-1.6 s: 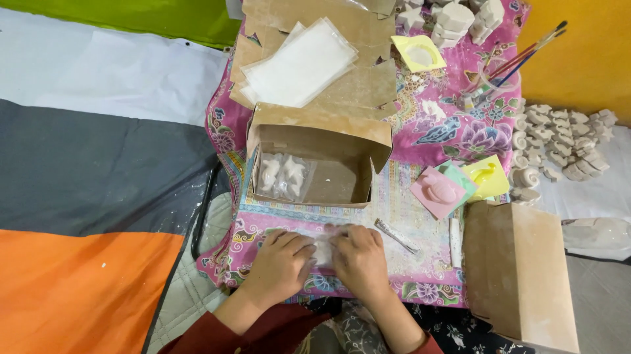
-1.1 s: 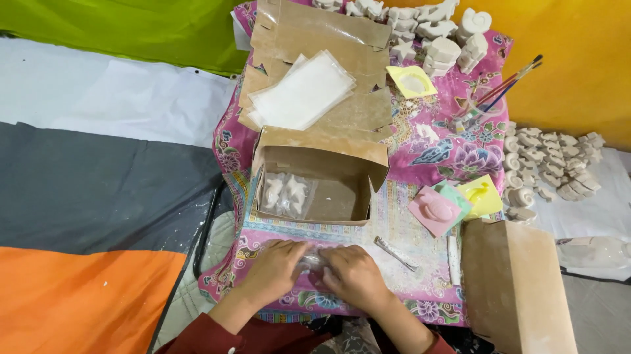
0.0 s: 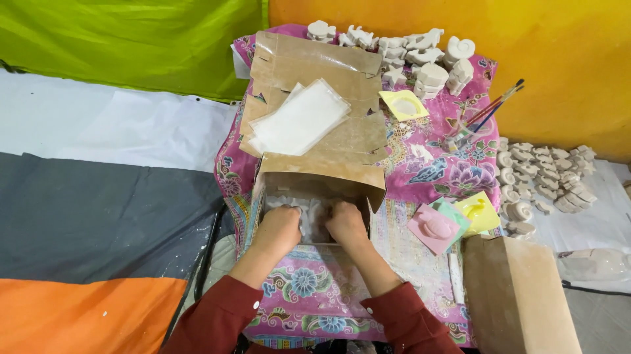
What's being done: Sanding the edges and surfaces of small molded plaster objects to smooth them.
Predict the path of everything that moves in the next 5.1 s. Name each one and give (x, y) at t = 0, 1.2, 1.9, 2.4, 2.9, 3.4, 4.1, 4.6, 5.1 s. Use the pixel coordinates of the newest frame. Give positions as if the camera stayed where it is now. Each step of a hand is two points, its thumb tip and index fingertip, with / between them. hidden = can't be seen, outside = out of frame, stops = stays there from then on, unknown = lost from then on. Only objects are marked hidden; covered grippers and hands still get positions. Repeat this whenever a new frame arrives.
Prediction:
white plaster star: (394, 75) (394, 75) (394, 75) (402, 61) (413, 43) (343, 292) (355, 266) (358, 266) (360, 262)
rolled strip of sandpaper: (397, 273) (397, 273) (397, 273) (397, 273) (397, 273) (397, 273) (399, 266) (384, 270) (391, 265)
left hand: (288, 228)/(295, 228) (330, 249)/(304, 230) unknown
right hand: (338, 222)/(332, 221) (341, 233)/(330, 239) (406, 6)/(409, 18) (394, 59)/(398, 58) (402, 39)/(424, 31) (352, 302)/(352, 284) (403, 271)/(403, 267) (382, 277)/(389, 273) (404, 276)/(399, 270)

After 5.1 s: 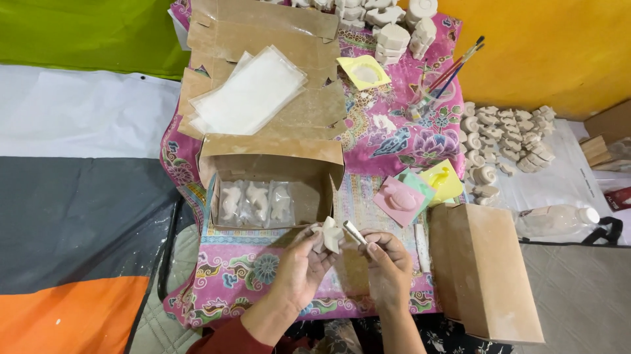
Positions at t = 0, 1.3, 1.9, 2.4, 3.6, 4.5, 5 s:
white plaster star: (329, 235) (329, 235) (328, 234) (319, 230) (320, 242) (313, 238) (313, 245)
rolled strip of sandpaper: (358, 236) (345, 243) (341, 242) (350, 236) (333, 247) (348, 243) (329, 250)
left hand: (321, 236)/(326, 228) (320, 235)/(324, 232) (317, 234)/(323, 227) (308, 229)/(316, 225) (314, 229)/(324, 216) (306, 229)/(318, 218) (305, 229)/(325, 221)
right hand: (371, 246)/(366, 240) (346, 245)/(348, 240) (344, 248)/(347, 244) (354, 244)/(357, 241) (336, 251)/(336, 246) (350, 251)/(355, 246) (333, 255)/(333, 249)

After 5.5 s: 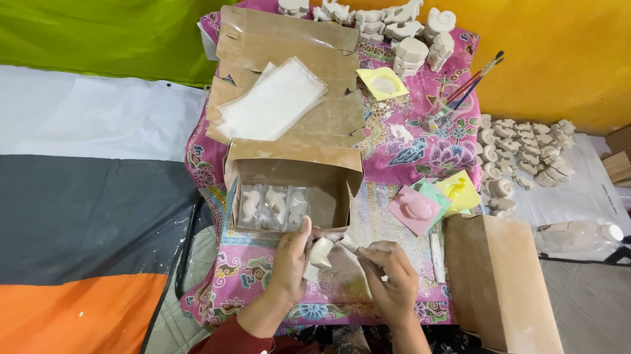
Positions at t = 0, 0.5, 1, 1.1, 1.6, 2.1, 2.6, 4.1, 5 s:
white plaster star: (318, 257) (322, 261) (318, 260) (318, 259) (319, 261) (317, 261) (320, 262) (336, 245) (337, 240)
rolled strip of sandpaper: (357, 250) (343, 259) (348, 250) (346, 254) (341, 252) (347, 253) (340, 253) (352, 240) (372, 234)
left hand: (307, 222)/(324, 235) (307, 218)/(340, 242) (305, 220)/(327, 239) (304, 219)/(328, 240) (305, 222)/(324, 240) (304, 221)/(323, 240) (313, 226)/(326, 215) (333, 241)/(338, 220) (327, 241)/(333, 224)
right hand: (361, 258)/(361, 251) (339, 270)/(341, 259) (348, 258)/(351, 251) (346, 262)/(350, 256) (344, 258)/(346, 251) (350, 261)/(353, 257) (341, 261)/(343, 254) (356, 250)/(357, 239) (372, 244)/(376, 239)

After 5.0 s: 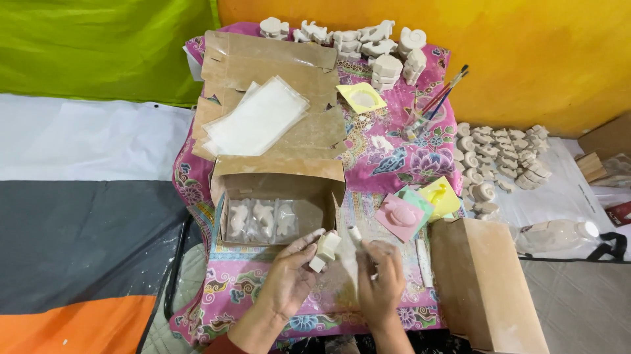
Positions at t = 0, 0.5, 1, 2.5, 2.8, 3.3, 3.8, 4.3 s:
rolled strip of sandpaper: (359, 242) (344, 245) (349, 241) (342, 246) (350, 246) (347, 254) (356, 249) (341, 256)
left hand: (315, 251)/(321, 234) (318, 249)/(322, 229) (313, 252)/(316, 231) (317, 261)/(326, 240) (328, 277)/(327, 236) (326, 277)/(325, 227) (323, 277)/(325, 235) (325, 279)/(330, 244)
right hand: (360, 252)/(363, 247) (346, 252)/(348, 243) (351, 255)/(352, 248) (345, 259)/(346, 246) (356, 258)/(357, 247) (349, 263)/(351, 253) (358, 264)/(362, 253) (348, 268)/(351, 257)

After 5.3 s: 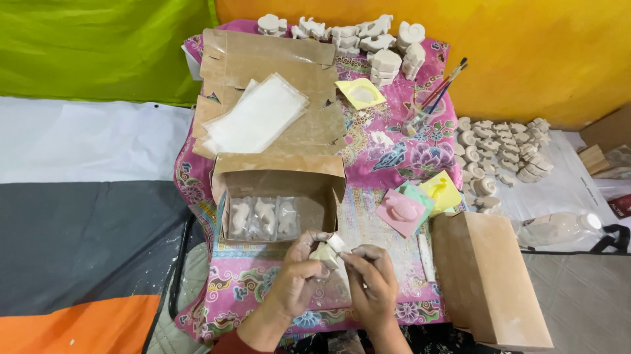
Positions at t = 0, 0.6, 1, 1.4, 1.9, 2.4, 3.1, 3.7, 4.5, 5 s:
white plaster star: (325, 256) (330, 259) (340, 258) (343, 260) (341, 257) (339, 254) (339, 248) (333, 242) (334, 242) (322, 238)
rolled strip of sandpaper: (341, 249) (357, 237) (361, 242) (363, 245) (353, 249) (367, 239) (360, 240) (368, 237) (340, 249) (345, 236)
left hand: (326, 273)/(327, 243) (327, 281)/(331, 234) (336, 283)/(330, 224) (345, 281)/(346, 242) (347, 271)/(343, 238) (343, 272)/(342, 236) (341, 264)/(335, 231) (327, 247)/(343, 232) (325, 248)/(339, 241) (312, 245)/(328, 223)
right hand: (347, 261)/(345, 252) (364, 256)/(356, 251) (350, 269)/(354, 252) (370, 267)/(362, 255) (360, 263)/(360, 255) (372, 250)/(375, 237) (366, 257)/(373, 242) (364, 250)/(371, 247) (339, 262)/(345, 248) (349, 245)/(348, 239)

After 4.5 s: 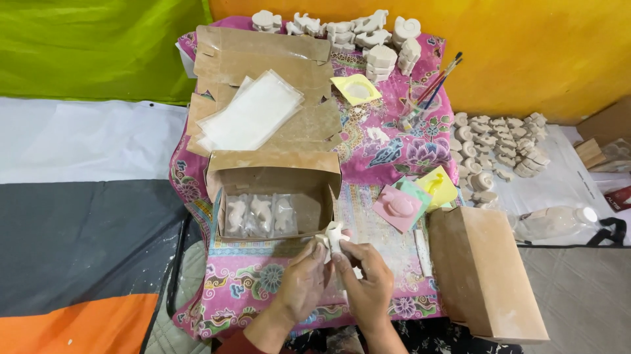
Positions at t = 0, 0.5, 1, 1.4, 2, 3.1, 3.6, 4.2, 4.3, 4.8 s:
white plaster star: (330, 239) (318, 235) (322, 238) (324, 239) (324, 239) (328, 243) (321, 240) (330, 247) (327, 250) (334, 249)
rolled strip of sandpaper: (336, 246) (342, 233) (334, 244) (330, 244) (328, 246) (355, 231) (330, 239) (348, 234) (334, 240) (348, 228)
left hand: (322, 245)/(335, 238) (307, 243)/(324, 220) (310, 245)/(309, 234) (316, 245)/(333, 230) (310, 244)/(323, 237) (312, 250)/(311, 239) (314, 247)/(329, 235) (320, 251)/(315, 239) (323, 250)/(335, 237) (325, 253)/(320, 243)
right hand: (336, 259)/(342, 245) (346, 242)/(345, 236) (334, 256)/(340, 242) (329, 257)/(335, 242) (333, 257)/(337, 243) (351, 241)/(356, 229) (336, 255)/(337, 240) (348, 248)/(350, 236) (337, 256)/(340, 240) (350, 238)/(353, 227)

